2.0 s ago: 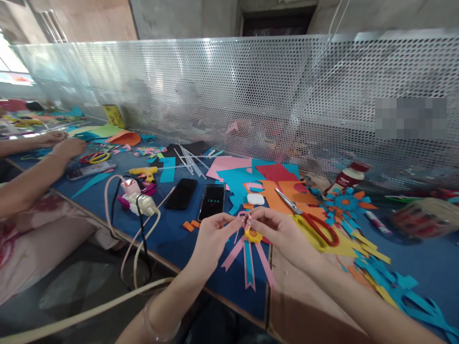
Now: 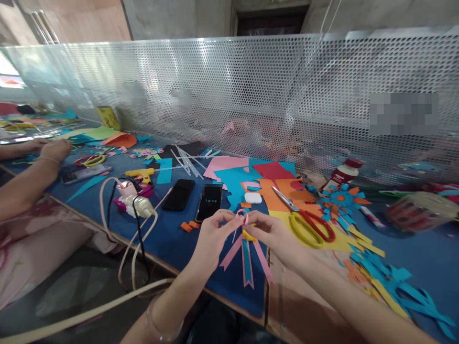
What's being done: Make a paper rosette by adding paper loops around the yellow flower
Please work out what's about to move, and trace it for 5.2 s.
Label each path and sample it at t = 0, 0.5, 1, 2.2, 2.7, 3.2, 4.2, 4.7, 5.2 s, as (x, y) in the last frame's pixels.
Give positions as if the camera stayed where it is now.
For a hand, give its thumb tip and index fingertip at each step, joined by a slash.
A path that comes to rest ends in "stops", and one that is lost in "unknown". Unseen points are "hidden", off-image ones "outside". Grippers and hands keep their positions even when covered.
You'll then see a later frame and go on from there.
left hand: (242, 218)/(241, 227) (243, 220)/(242, 228) (245, 221)/(241, 231) (245, 222)/(240, 234) (246, 223)/(240, 234) (245, 221)/(241, 233) (242, 220)/(242, 224) (240, 218)/(245, 214) (240, 219)/(241, 221)
right hand: (244, 226)/(244, 228) (244, 227)/(245, 231) (245, 230)/(248, 236) (248, 229)/(247, 231) (247, 230)/(248, 234) (252, 223)/(246, 224) (245, 230)/(246, 234) (245, 231)/(250, 237) (243, 233)/(249, 238)

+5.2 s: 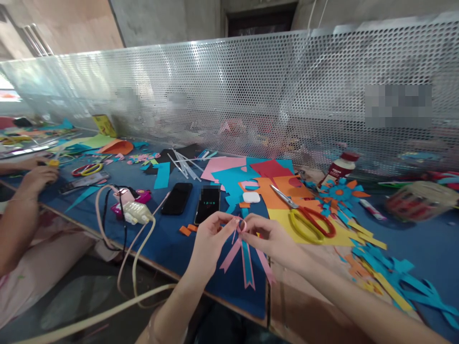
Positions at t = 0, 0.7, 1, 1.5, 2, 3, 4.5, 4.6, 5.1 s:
left hand: (237, 220)/(238, 222) (240, 227)/(240, 220) (239, 226)/(239, 220) (243, 231)/(242, 226) (243, 230)/(241, 232) (247, 234)/(245, 238) (242, 231)/(237, 231) (243, 232)/(238, 231) (238, 235)/(236, 227)
right hand: (240, 234)/(246, 239) (242, 228)/(244, 235) (241, 232)/(244, 238) (246, 223)/(240, 219) (246, 222)/(244, 219) (243, 224)/(241, 224) (252, 213)/(250, 220) (249, 219)/(246, 222) (243, 220)/(241, 220)

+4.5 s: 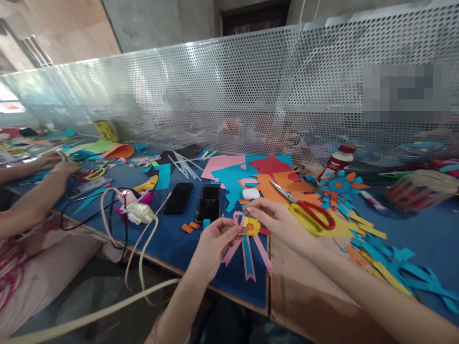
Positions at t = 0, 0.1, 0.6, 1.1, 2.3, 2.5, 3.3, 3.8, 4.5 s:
small pink paper loop: (238, 220) (238, 220) (237, 221) (224, 215) stops
thin pink paper strip: hidden hidden hidden (234, 227) (234, 227) (234, 227) (234, 227) (234, 227) (219, 249)
left hand: (240, 225)/(236, 226) (241, 226)/(236, 226) (237, 230)/(235, 222) (220, 220)/(217, 208) (210, 223)/(215, 218) (210, 223)/(215, 219) (211, 223)/(217, 220) (210, 225)/(217, 222) (208, 224)/(215, 223)
right hand: (249, 208)/(247, 214) (246, 213)/(243, 216) (241, 215)/(240, 215) (237, 219)/(234, 221) (232, 233)/(235, 234) (232, 232)/(236, 233) (229, 233)/(231, 234) (236, 244)/(236, 237) (209, 298)/(214, 288)

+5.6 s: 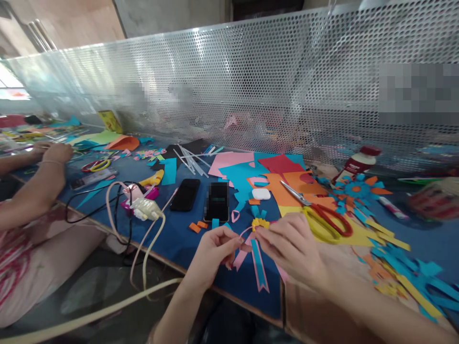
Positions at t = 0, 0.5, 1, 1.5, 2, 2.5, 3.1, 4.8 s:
thin pink paper strip: (245, 232) (252, 240) (248, 241) (243, 235) (243, 233) (244, 234) (244, 235) (177, 240)
yellow hot glue gun: (153, 179) (153, 179) (153, 179) (153, 179) (153, 179) (153, 179) (153, 179) (166, 121)
left hand: (243, 236)/(238, 245) (250, 249)/(251, 251) (250, 246)/(242, 251) (247, 239)/(242, 243) (248, 240)/(241, 239) (249, 242)/(242, 236) (250, 242)/(248, 242) (176, 243)/(174, 246)
right hand: (261, 235)/(258, 233) (266, 255)/(258, 251) (265, 259)/(258, 259) (261, 255)/(251, 246) (254, 229)/(250, 234) (248, 235)/(251, 240) (250, 233)/(250, 238) (168, 120)/(174, 134)

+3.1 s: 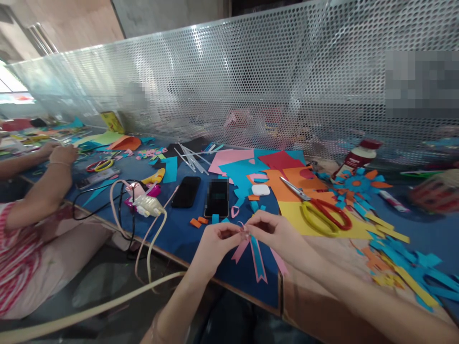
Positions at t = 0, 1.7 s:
thin pink paper strip: (242, 228) (176, 233)
yellow hot glue gun: (155, 178) (162, 120)
left hand: (248, 235)/(246, 235) (176, 235)/(174, 238)
right hand: (247, 227)/(247, 231) (167, 119)/(173, 133)

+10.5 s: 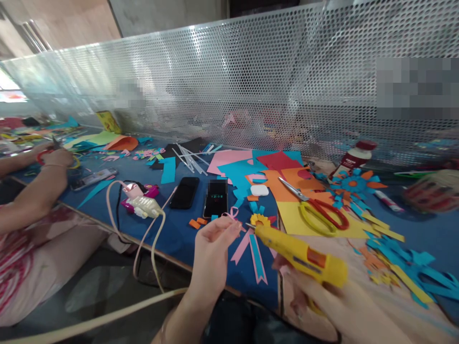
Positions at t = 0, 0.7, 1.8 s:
thin pink paper strip: (229, 217) (192, 211) (199, 213)
yellow hot glue gun: hidden (248, 184) (154, 178)
left hand: (239, 222)/(235, 230) (202, 213)/(202, 218) (208, 216)/(208, 222)

